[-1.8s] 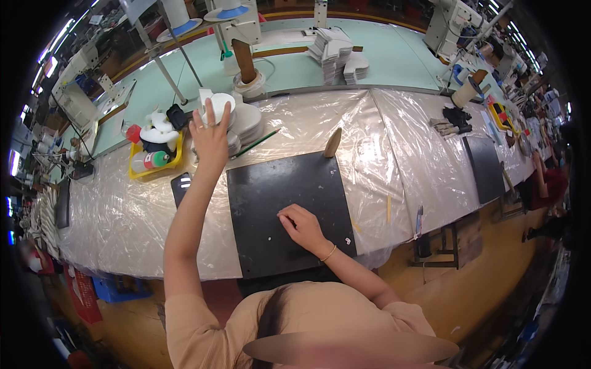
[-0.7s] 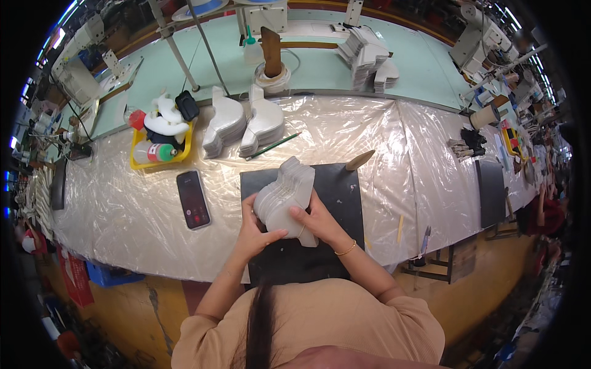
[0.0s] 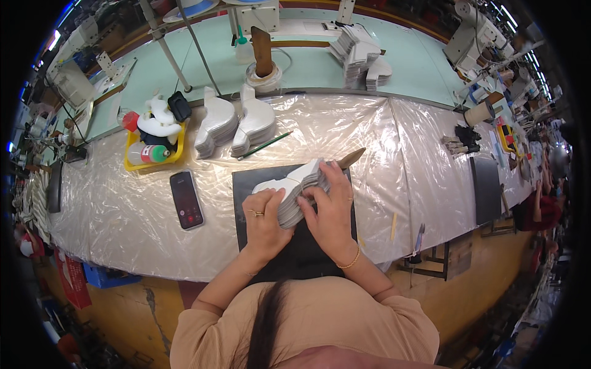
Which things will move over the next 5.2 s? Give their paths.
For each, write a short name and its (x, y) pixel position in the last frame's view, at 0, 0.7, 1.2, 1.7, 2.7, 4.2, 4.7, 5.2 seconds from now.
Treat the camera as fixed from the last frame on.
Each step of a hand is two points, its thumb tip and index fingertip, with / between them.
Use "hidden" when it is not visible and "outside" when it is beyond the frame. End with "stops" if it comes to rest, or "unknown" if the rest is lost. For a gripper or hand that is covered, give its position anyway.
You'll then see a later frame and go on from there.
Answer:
stack of white fabric cutouts: (290, 192) (305, 224) (281, 192) (237, 192) (283, 200) (277, 204) stops
rubber band: (301, 187) (361, 207) (358, 191) (332, 178) (290, 159) stops
left hand: (292, 216)/(283, 190) (291, 245)/(288, 210) (283, 223)/(256, 187) (217, 204)/(231, 189) (271, 222)/(239, 176) (257, 248)/(265, 253) (266, 253)/(268, 252) (277, 254)/(275, 252)
right hand: (301, 200)/(308, 192) (373, 194)/(366, 195) (363, 192)/(358, 196) (319, 193)/(322, 191) (312, 214)/(302, 187) (275, 260)/(277, 252) (279, 254)/(280, 249) (286, 254)/(289, 249)

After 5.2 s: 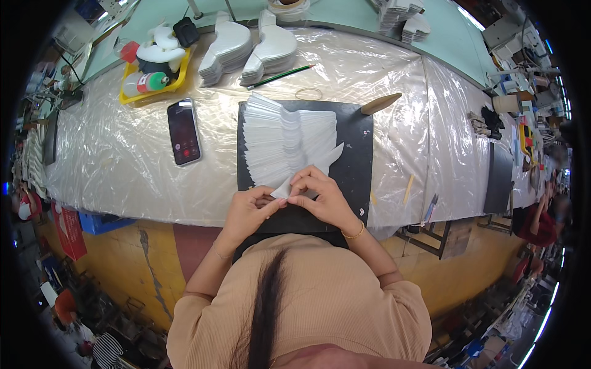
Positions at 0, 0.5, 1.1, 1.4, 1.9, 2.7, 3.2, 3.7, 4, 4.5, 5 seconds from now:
white fabric cutout: (309, 175) (304, 175) (290, 178) (308, 184) (305, 222) (290, 234) (290, 234) (290, 234) (290, 234) (290, 234) hidden
white fabric cutout: hidden hidden hidden hidden (298, 176) (297, 174) (303, 174) (305, 173) (299, 178) (315, 216) (291, 225)
clear plastic backing film: hidden hidden (304, 179) (317, 188) (429, 196) hidden hidden hidden hidden (365, 208) (420, 208)
left hand: (281, 200)/(279, 197) (276, 190)/(273, 179) (280, 191)/(281, 177) (280, 195)/(286, 186) (268, 212)/(269, 201) (250, 185)/(248, 185) (267, 196)/(269, 189) (268, 200)/(269, 191) (264, 192)/(265, 182) (267, 215)/(272, 207) (254, 205)/(247, 195)
right hand: (291, 201)/(295, 196) (291, 191)/(296, 188) (297, 182)/(310, 172) (314, 187)/(321, 189) (436, 188)/(432, 188) (278, 202)/(279, 194) (279, 193)/(281, 188) (277, 197)/(279, 193) (287, 197)/(288, 195) (379, 181)/(381, 182) (436, 191)/(436, 192)

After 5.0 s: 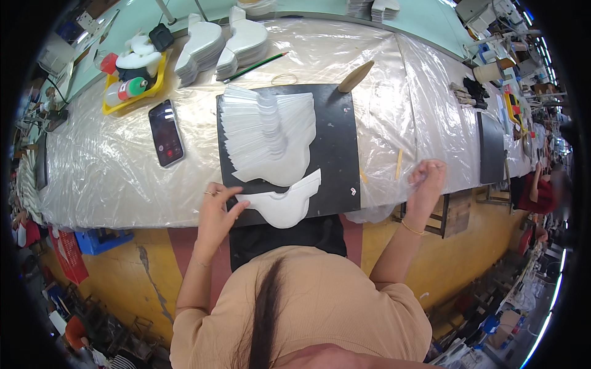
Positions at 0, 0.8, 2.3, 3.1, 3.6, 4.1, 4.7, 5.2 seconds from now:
white fabric cutout: (280, 167) (288, 158) (290, 160) (293, 191) (290, 180) (307, 204) (285, 207) (288, 202)
clear plastic backing film: (414, 181) hidden hidden hidden (328, 172) (378, 171) (330, 188) (374, 171)
left hand: (241, 198)/(234, 188) (244, 176)/(238, 173) (259, 174)/(261, 171) (288, 175)/(288, 172) (280, 174)/(280, 157) (278, 204)/(286, 194) (257, 204)/(262, 197) (290, 231)/(295, 209)
right hand: (428, 161)/(427, 162) (260, 184)/(261, 177) (271, 185)/(275, 171) (301, 161)/(301, 164) (338, 142)/(333, 151) (410, 138)/(406, 149) (317, 197)/(331, 177) (312, 198)/(322, 196)

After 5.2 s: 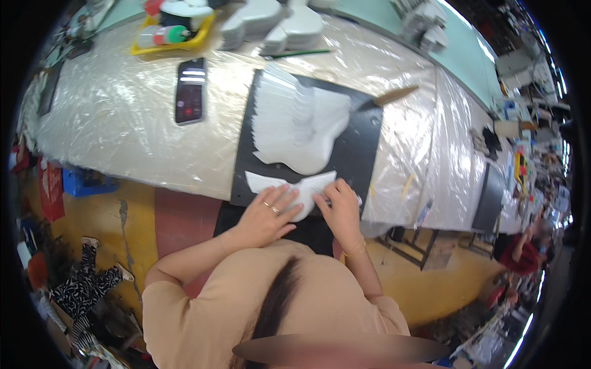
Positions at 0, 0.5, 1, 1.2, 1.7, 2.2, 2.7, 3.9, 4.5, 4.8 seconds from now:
stack of white fabric cutouts: (297, 122) (297, 122) (297, 122) (297, 122) (297, 122) (297, 122) (297, 122) (297, 122) (299, 115) (298, 109)
smartphone: (190, 90) (190, 90) (190, 87) (184, 87) (192, 84) (379, 172) (372, 186) (192, 323) (154, 290) (159, 293)
clear plastic backing film: (384, 187) (423, 183) hidden hidden hidden hidden hidden hidden (348, 155) (350, 144)
left hand: (287, 223)/(299, 203) (258, 170)/(247, 152) (198, 112)/(170, 86) (182, 109)/(159, 79) (177, 112)/(155, 89) (327, 214)/(310, 132) (300, 170)/(335, 169) (205, 347)/(181, 354) (183, 309)/(156, 327) (186, 309)/(158, 328)
right hand: (317, 197)/(328, 198) (415, 172)/(415, 178) (354, 157)/(356, 151) (354, 158)/(355, 151) (269, 163)/(274, 142) (407, 216)/(359, 124) (411, 238)/(327, 140) (300, 169)/(300, 159) (292, 173)/(298, 149) (292, 158)/(302, 133)

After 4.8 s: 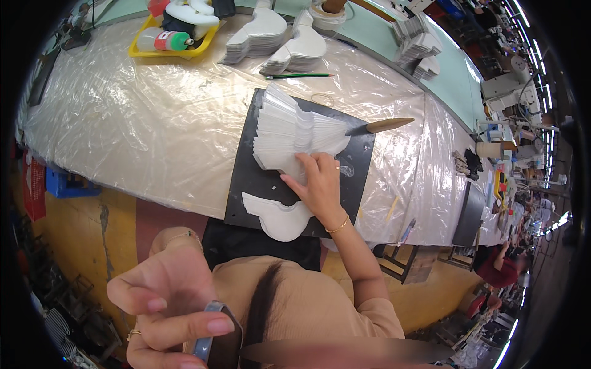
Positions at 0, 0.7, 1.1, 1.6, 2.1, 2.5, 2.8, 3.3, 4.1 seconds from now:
smartphone: (218, 336) (214, 339) (206, 334) (208, 329) (211, 327) (209, 326) (211, 328) (230, 337) (250, 349)
white fabric cutout: hidden hidden hidden hidden hidden hidden (271, 168) (299, 180) (313, 181)
clear plastic backing film: (344, 169) (286, 177) (287, 193) hidden hidden hidden hidden hidden hidden
left hand: (223, 340)/(200, 363) (228, 351)/(195, 366) (215, 344)/(179, 360) (217, 340)/(188, 358) (215, 338)/(188, 350) (210, 334)/(188, 346) (208, 336)/(192, 346) (231, 343)/(217, 358) (258, 354)/outside
right hand: (287, 180)/(299, 156) (280, 174)/(284, 167) (277, 186)/(280, 182) (279, 177)/(280, 172) (279, 174)/(281, 170) (281, 172)/(281, 169) (286, 178)/(282, 174) (290, 182)/(286, 180) (283, 185)/(295, 174)

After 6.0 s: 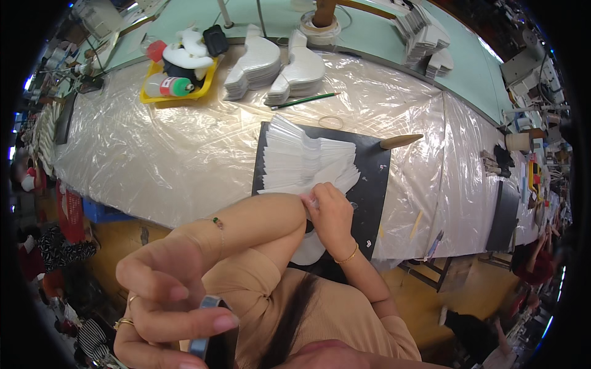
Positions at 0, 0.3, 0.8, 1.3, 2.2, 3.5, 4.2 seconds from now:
smartphone: (213, 334) (211, 296) (215, 286) (228, 293) (226, 298) (209, 357) hidden
white fabric cutout: (316, 183) (315, 167) (323, 171) (336, 172) (325, 190) (298, 246) (299, 245)
clear plastic backing film: hidden hidden (360, 200) (406, 188) (364, 198) hidden hidden
left hand: (211, 347)/outside (198, 311)/(190, 329) (207, 298)/(196, 318) (208, 307)/(203, 323) (217, 302)/(198, 318) (203, 359)/outside unknown
right hand: (304, 198)/(316, 198) (313, 203)/(320, 205) (346, 201)/(349, 200) (410, 181)/(412, 173) (343, 192)/(357, 190) (323, 241)/(332, 230) (326, 222)/(332, 216)

